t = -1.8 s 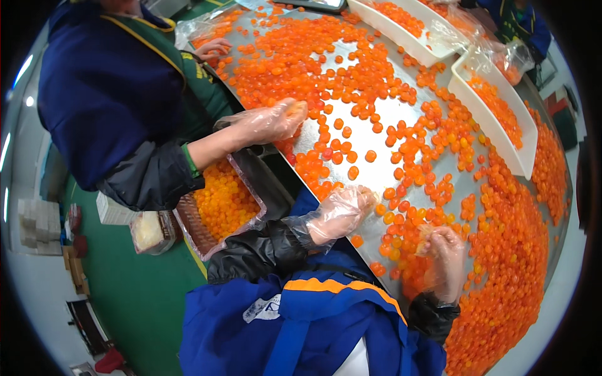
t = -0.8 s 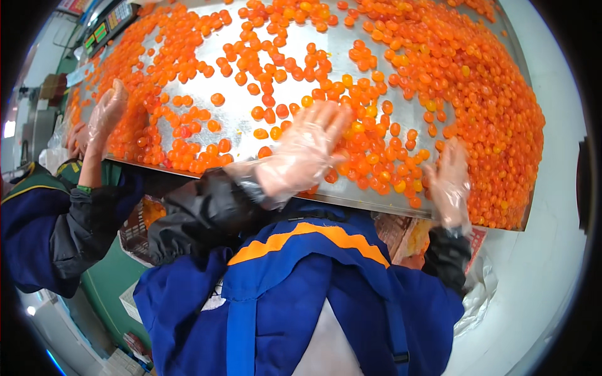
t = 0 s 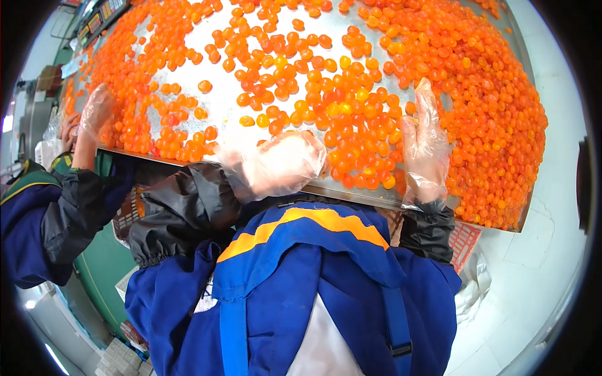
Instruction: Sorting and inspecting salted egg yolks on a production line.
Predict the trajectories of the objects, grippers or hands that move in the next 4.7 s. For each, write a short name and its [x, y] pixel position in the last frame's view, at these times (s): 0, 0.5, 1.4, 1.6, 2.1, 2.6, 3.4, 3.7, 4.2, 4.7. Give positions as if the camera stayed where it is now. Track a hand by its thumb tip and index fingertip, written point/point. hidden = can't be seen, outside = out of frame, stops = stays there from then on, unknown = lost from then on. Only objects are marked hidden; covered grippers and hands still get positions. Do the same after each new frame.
orange salted egg yolk: hidden [312, 130] [295, 131] [298, 137] [289, 135] [292, 143] hidden hidden hidden hidden
left hand: [310, 168]/[310, 159] [309, 141]/[311, 137] [288, 134]/[292, 127] [286, 134]/[292, 126] [282, 128]/[298, 121] [292, 148]/[296, 136] [342, 156]/[347, 107] [353, 167]/[363, 123] [314, 93]/[318, 91] [318, 98]/[320, 95]
right hand: [406, 119]/[419, 92] [370, 130]/[353, 113] [307, 138]/[306, 127] [310, 136]/[305, 126] [478, 209]/[482, 199] [475, 214]/[482, 201] [458, 151]/[476, 140] [415, 136]/[437, 116] [388, 129]/[406, 104] [404, 120]/[412, 95]

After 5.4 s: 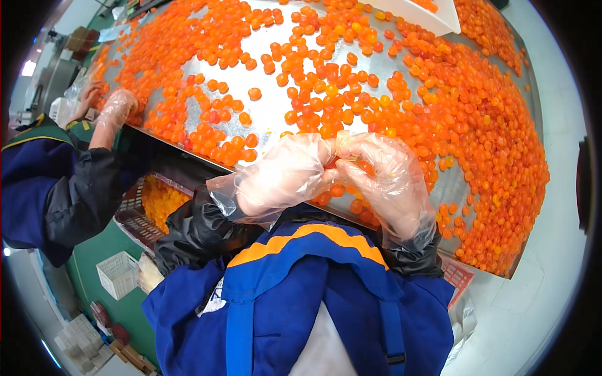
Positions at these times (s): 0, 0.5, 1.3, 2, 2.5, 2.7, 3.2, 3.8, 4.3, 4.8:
orange salted egg yolk: [332, 162] [329, 147] hidden hidden hidden hidden hidden hidden hidden hidden
left hand: [341, 174]/[338, 161] [324, 159]/[325, 134] [302, 176]/[304, 171] [359, 163]/[366, 120] [378, 150]/[387, 142] [383, 152]/[388, 144] [360, 182]/[375, 142] [357, 191]/[386, 151] [379, 196]/[399, 163] [377, 183]/[394, 159]
right hand: [345, 164]/[345, 152] [364, 148]/[358, 135] [468, 274]/[470, 265] [400, 138]/[417, 115] [397, 139]/[411, 113] [398, 137]/[410, 112] [391, 134]/[407, 110] [456, 147]/[470, 136] [432, 122]/[448, 110] [440, 123]/[454, 106]

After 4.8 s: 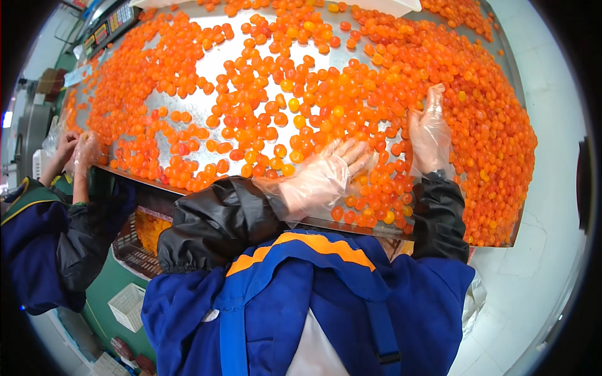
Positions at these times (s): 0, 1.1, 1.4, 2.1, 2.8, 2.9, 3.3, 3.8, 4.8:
left hand: [356, 184]/[369, 157] [321, 150]/[331, 145] [313, 146]/[320, 136] [310, 159]/[308, 150] [308, 147]/[316, 142] [307, 147]/[317, 141] [339, 174]/[351, 136] [304, 120]/[298, 86] [306, 134]/[309, 97]
right hand: [413, 110]/[426, 89] [341, 161]/[329, 134] [342, 157]/[338, 139] [329, 160]/[330, 139] [409, 147]/[409, 141] [450, 175]/[450, 170] [463, 257]/[469, 245] [418, 193]/[429, 192] [428, 183]/[433, 162]

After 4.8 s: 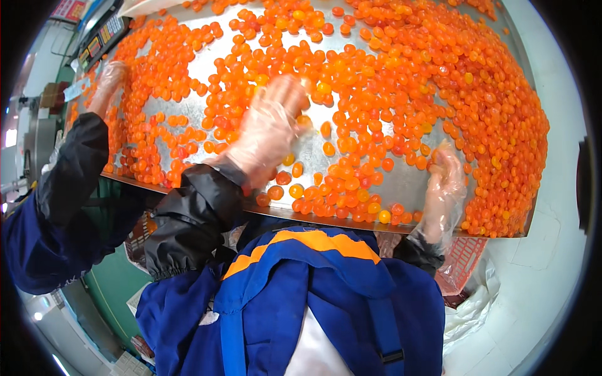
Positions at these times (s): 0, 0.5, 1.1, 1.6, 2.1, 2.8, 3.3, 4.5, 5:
orange salted egg yolk: hidden hidden hidden hidden hidden [292, 80] [314, 132] [313, 142] [307, 147]
left hand: [303, 127]/[302, 88] [358, 212]/[381, 168] [232, 146]/[221, 114] [232, 161]/[223, 139] [269, 74]/[276, 66] [290, 87]/[287, 78] [306, 142]/[310, 114] [299, 146]/[311, 121] [300, 154]/[307, 136]
right hand: [436, 171]/[440, 148] [392, 102]/[411, 83] [336, 161]/[332, 125] [454, 174]/[456, 154] [439, 166]/[443, 149] [448, 149]/[452, 120] [346, 131]/[338, 119] [333, 140]/[329, 129] [324, 150]/[319, 141]

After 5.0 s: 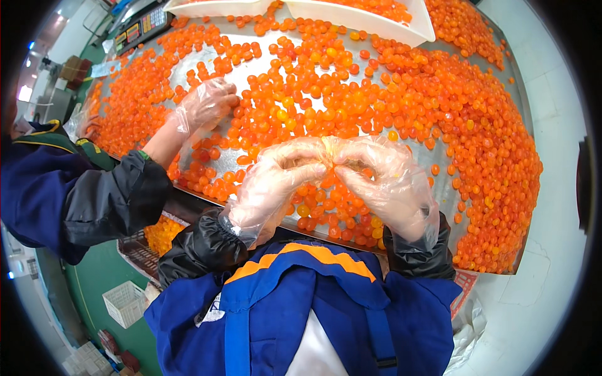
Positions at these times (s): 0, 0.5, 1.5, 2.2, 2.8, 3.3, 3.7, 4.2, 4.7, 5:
orange salted egg yolk: [331, 164] [327, 173] [306, 186] hidden hidden hidden hidden hidden hidden hidden
orange salted egg yolk: hidden hidden hidden hidden hidden [344, 154] [341, 147] [341, 165] [336, 164] [284, 152]
left hand: [324, 169]/[331, 156] [315, 164]/[324, 160] [301, 172]/[307, 175] [322, 183]/[339, 169] [336, 171]/[329, 168] [344, 165]/[343, 157] [331, 143]/[340, 136] [333, 166]/[341, 155] [318, 160]/[329, 151] [269, 145]/[283, 137]
right hand: [345, 168]/[343, 160] [346, 172]/[344, 164] [473, 264]/[475, 260] [461, 283]/[471, 270] [454, 224]/[461, 206] [393, 189]/[396, 177] [366, 177]/[363, 156] [351, 169]/[352, 157] [361, 163]/[357, 152] [466, 200]/[469, 188]

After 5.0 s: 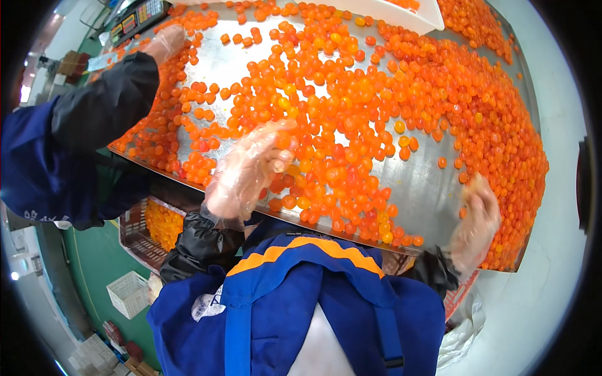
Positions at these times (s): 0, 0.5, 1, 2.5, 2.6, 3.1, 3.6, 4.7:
orange salted egg yolk: hidden hidden hidden hidden hidden [369, 107] [371, 125] [335, 170]
left hand: [271, 135]/[286, 126] [244, 132]/[253, 123] [232, 138]/[234, 120] [253, 126]/[271, 125] [258, 127]/[272, 122] [274, 143]/[266, 120] [281, 141]/[281, 119] [319, 168]/[327, 157]
right hand: [473, 197]/[477, 186] [469, 267]/[475, 255] [412, 229]/[410, 221] [442, 171]/[448, 150] [432, 158]/[439, 134] [368, 108]/[373, 111] [374, 134]/[369, 117] [342, 171]/[342, 158]

